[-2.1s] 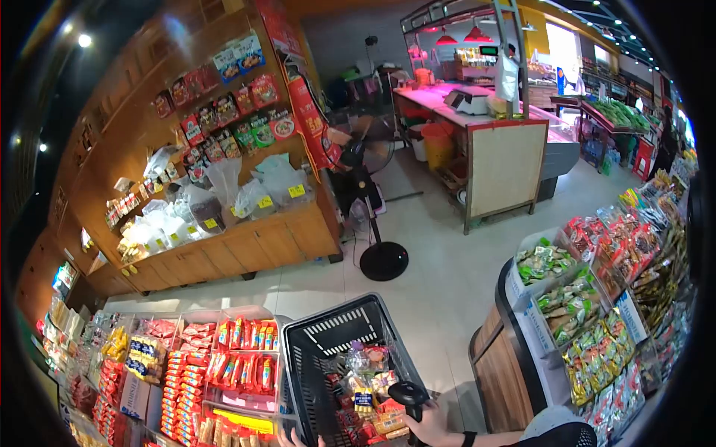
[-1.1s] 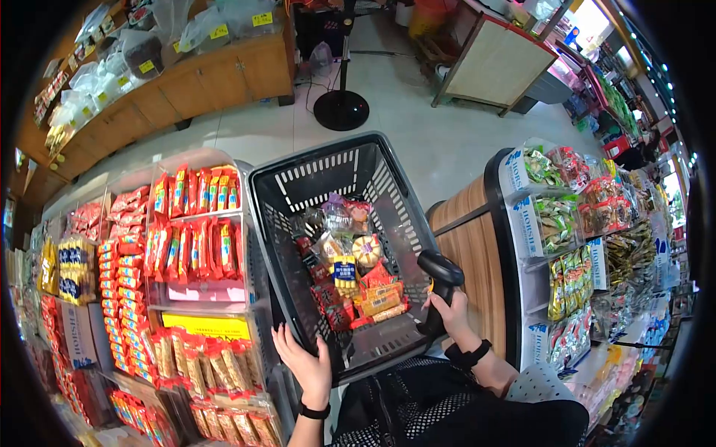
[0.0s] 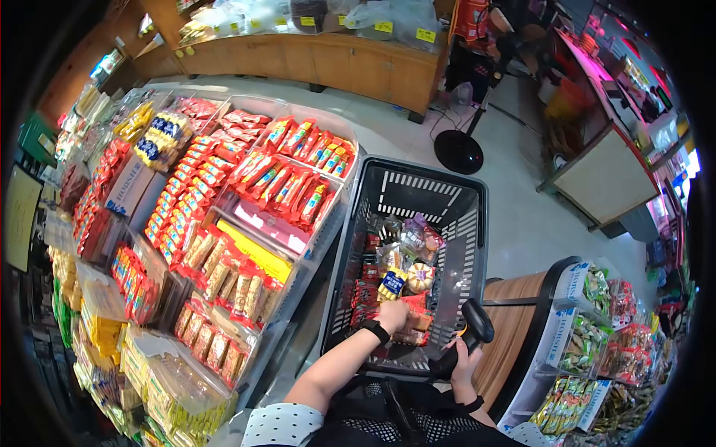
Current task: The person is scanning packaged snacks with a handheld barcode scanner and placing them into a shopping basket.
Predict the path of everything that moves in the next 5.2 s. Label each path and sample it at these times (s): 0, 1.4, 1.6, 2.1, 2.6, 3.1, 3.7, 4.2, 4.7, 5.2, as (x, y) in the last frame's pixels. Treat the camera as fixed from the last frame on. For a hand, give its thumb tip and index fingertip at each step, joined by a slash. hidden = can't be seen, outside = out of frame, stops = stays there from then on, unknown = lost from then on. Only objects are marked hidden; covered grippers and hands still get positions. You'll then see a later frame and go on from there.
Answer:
black handheld barcode scanner: (474, 327) (417, 331) (430, 327) (431, 326) (434, 326) (442, 318) (457, 317) (446, 314) (440, 324) (441, 321)
red-ended nut brittle bar: (412, 313) (376, 279) (337, 286) (193, 354) (215, 356) stops
red-ended nut brittle bar: (417, 323) (417, 323) (417, 323) (417, 323) (417, 323) (417, 323) (413, 318) (410, 294) (371, 312) (187, 407)
left hand: (403, 313)/(402, 307) (376, 303)/(376, 275) (321, 313)/(322, 287) (206, 363)/(183, 361) (218, 372)/(214, 368) (343, 338)/(326, 313) (406, 328)/(403, 310) (406, 308)/(390, 297) (345, 328)/(348, 312) (180, 396)/(165, 390)
right hand: (462, 335)/(458, 331) (409, 355)/(414, 337) (419, 349)/(420, 343) (426, 339)/(421, 339) (428, 338)/(423, 340) (432, 335)/(427, 335) (445, 333)/(443, 326) (434, 332)/(435, 326) (430, 342)/(425, 343) (431, 339)/(430, 336)

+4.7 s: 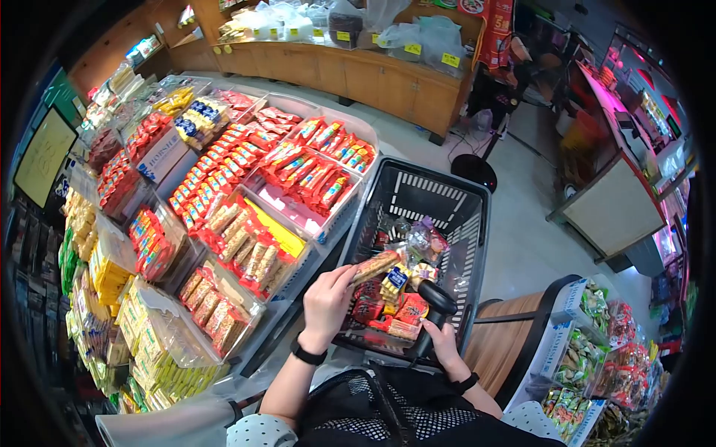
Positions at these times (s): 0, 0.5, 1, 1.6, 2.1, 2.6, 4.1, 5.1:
black handheld barcode scanner: (436, 303) (438, 305) (441, 308) (439, 302) (454, 299) (446, 300) (431, 300) (436, 299)
red-ended nut brittle bar: (374, 267) (187, 339) (218, 316) stops
red-ended grain snack roll: (402, 330) (402, 330) (402, 330) (402, 330) (402, 330) (410, 329) (413, 273) (224, 231)
left hand: (349, 283)/(354, 265) (176, 329)/(164, 317) (213, 323)/(215, 313) (239, 298)/(236, 294) (413, 295)/(413, 286) (404, 326)/(405, 319) (404, 273)/(407, 261) (222, 229)/(203, 217)
right hand: (426, 319)/(421, 321) (427, 321)/(426, 321) (429, 322)/(428, 322) (427, 317)/(424, 319) (439, 312)/(439, 309) (432, 313)/(433, 309) (421, 312)/(424, 323) (426, 309)/(421, 311)

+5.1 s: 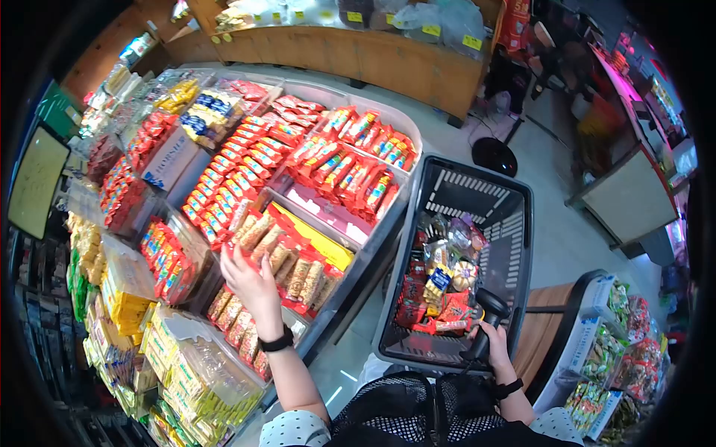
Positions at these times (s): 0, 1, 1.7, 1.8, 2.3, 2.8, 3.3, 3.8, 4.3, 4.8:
black handheld barcode scanner: (491, 310) (526, 320) (530, 322) (532, 322) (534, 323) (536, 324) (536, 323) (535, 320) (516, 321) (492, 322)
red-ended grain snack roll: (260, 250) (269, 236) stops
red-ended grain snack roll: (450, 325) (450, 325) (450, 325) (450, 325) (450, 325) (450, 325) (462, 313) (475, 303) (486, 290) (473, 273)
left hand: (263, 254)/(237, 243) (409, 382)/(402, 383) (406, 362)/(400, 360) (407, 358)/(400, 357) (385, 341)/(377, 338) (379, 300)/(362, 307) (470, 313)/(468, 311) (479, 303)/(471, 298) (482, 294)/(491, 278) (468, 282)/(466, 266)
right hand: (482, 320)/(477, 321) (517, 324)/(514, 320) (521, 326)/(516, 320) (521, 328)/(517, 322) (523, 328)/(520, 323) (525, 329)/(520, 324) (525, 327)/(518, 325) (522, 327)/(520, 323) (494, 333)/(501, 321) (474, 336)/(478, 327)

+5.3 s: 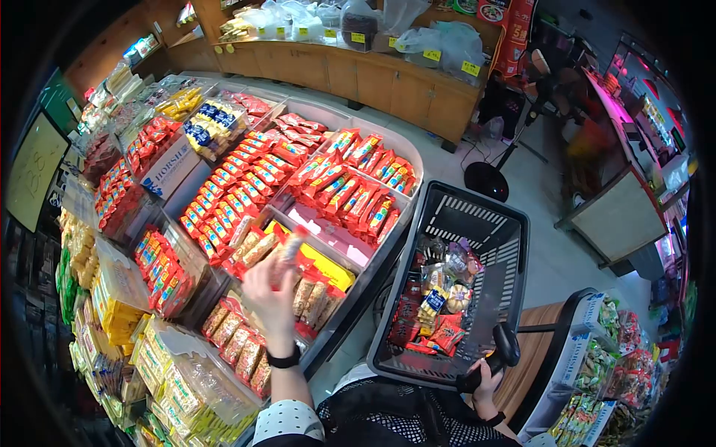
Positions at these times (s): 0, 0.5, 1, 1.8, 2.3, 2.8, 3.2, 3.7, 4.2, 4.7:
black handheld barcode scanner: (503, 349) (500, 346) (504, 346) (502, 342) (502, 341) (504, 344) (503, 342) (500, 340) (496, 338) (496, 336)
red-ended grain snack roll: (289, 253) (269, 259) (269, 246) stops
red snack pack with blue and yellow label: (423, 348) (423, 348) (423, 348) (423, 348) (423, 348) (423, 343) (420, 335) (467, 280) (467, 297) (474, 300)
left hand: (287, 268)/(273, 255) (288, 252)/(271, 239) (449, 331)/(443, 320) (424, 339)/(422, 334) (419, 326)/(418, 319) (420, 335)/(415, 330) (422, 344)/(414, 334) (479, 293)/(481, 278) (481, 301)/(479, 298) (483, 306)/(484, 298)

